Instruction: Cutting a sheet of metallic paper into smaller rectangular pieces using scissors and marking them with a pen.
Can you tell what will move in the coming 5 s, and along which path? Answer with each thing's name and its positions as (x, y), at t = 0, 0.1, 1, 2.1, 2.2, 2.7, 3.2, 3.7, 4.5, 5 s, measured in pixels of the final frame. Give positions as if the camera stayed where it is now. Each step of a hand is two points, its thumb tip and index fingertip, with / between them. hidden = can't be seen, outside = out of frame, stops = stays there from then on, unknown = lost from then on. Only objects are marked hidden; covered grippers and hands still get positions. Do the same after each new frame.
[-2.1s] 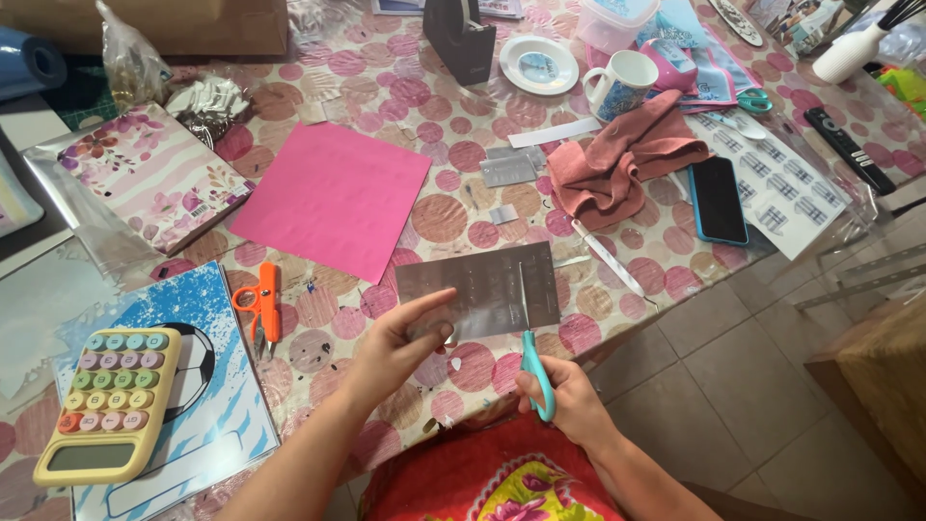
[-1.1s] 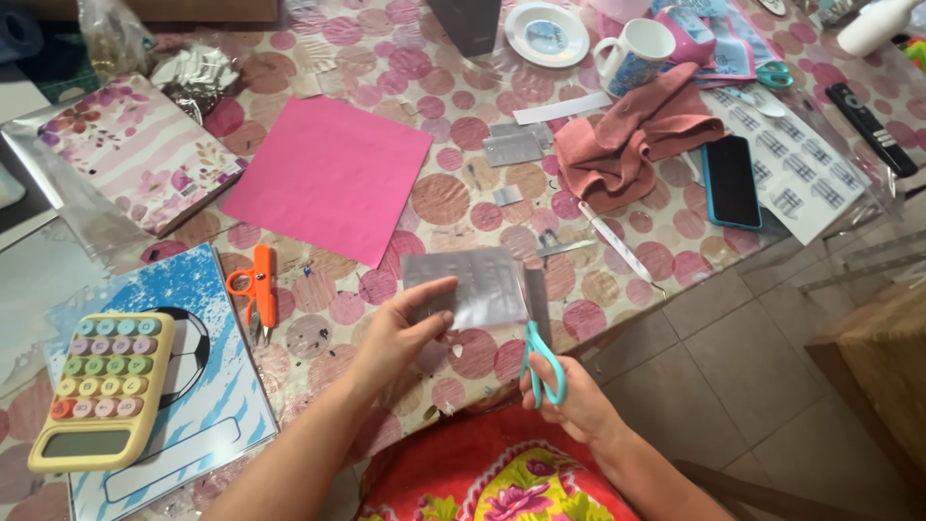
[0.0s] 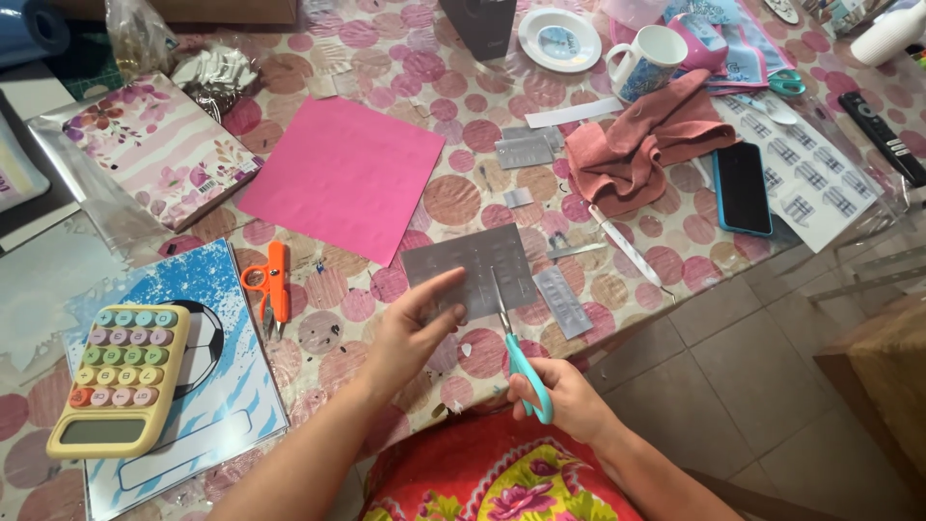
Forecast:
turquoise-handled scissors: (512, 344) (511, 342) (524, 341) (521, 340) (515, 345) (505, 369) (495, 351) (497, 346) (506, 342) (516, 331)
silver metallic paper sheet: (470, 274) (471, 274) (484, 296) (474, 278) (472, 276) (469, 269) (483, 285) (484, 286) (492, 304) (486, 315)
left hand: (460, 315)/(463, 272) (462, 316)/(465, 273) (484, 333)/(489, 293) (448, 307)/(449, 268) (446, 304)/(440, 260) (444, 296)/(424, 246) (458, 314)/(446, 261) (460, 311)/(451, 261) (478, 326)/(471, 275) (483, 331)/(475, 283)
right hand: (511, 379)/(508, 396) (511, 378)/(508, 395) (510, 370)/(512, 389) (533, 357)/(512, 395) (530, 364)/(506, 401) (509, 397)/(499, 420) (499, 389)/(498, 409) (500, 385)/(500, 405) (497, 373)/(503, 398) (501, 362)/(508, 390)

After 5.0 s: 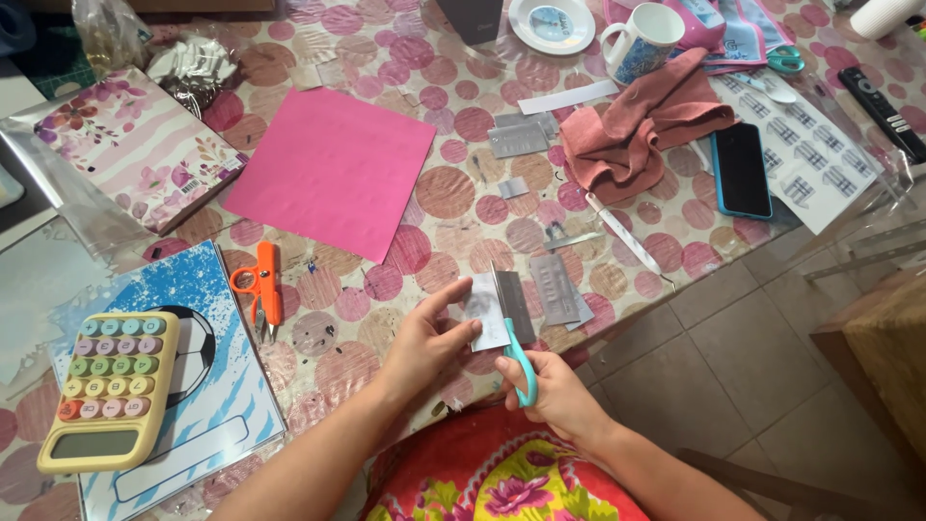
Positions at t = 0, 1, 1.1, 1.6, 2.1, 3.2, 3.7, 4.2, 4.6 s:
turquoise-handled scissors: (511, 334) (599, 266) (591, 257) (599, 270) stops
silver metallic paper sheet: (482, 311) (470, 296) (470, 297) (467, 296) (465, 297) (473, 268) (510, 141) stops
narrow silver paper rectangle: (582, 313) (582, 313) (582, 313) (582, 313) (582, 313) (448, 278) hidden hidden hidden
silver paper rectangle: (554, 289) (554, 289) (554, 289) (554, 289) (554, 289) (465, 272) hidden hidden hidden
white-backed silver paper rectangle: (517, 305) (523, 261) (523, 261) (526, 264) (469, 302) (474, 264) hidden hidden hidden
left hand: (479, 328)/(470, 279) (459, 317)/(449, 273) (458, 316)/(449, 273) (458, 313)/(450, 270) (465, 309)/(460, 275) (460, 310)/(457, 284) (465, 314)/(449, 288) (461, 313)/(453, 290) (460, 307)/(449, 285)
right hand: (498, 359)/(506, 386) (605, 297)/(612, 284) (584, 287)/(583, 271) (529, 274)/(518, 226) (484, 342)/(482, 333) (472, 275)/(481, 250) (514, 145)/(512, 121) (524, 198)/(510, 186) (567, 255)/(554, 234)

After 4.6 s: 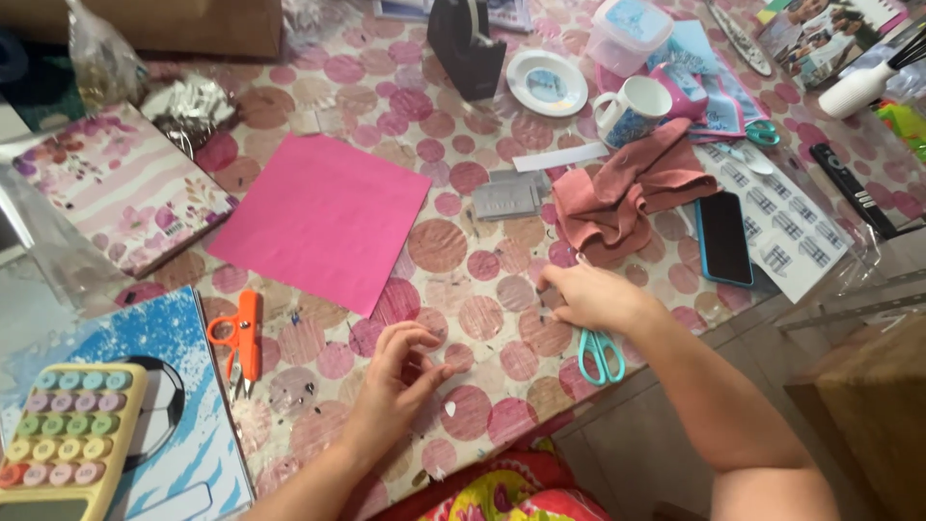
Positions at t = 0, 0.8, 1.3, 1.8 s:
long white paper strip: (560, 156) (560, 156) (525, 162) (475, 111)
right hand: (559, 316)/(546, 293) (570, 150)/(543, 144) (562, 161)/(556, 152) (489, 128)/(493, 105)

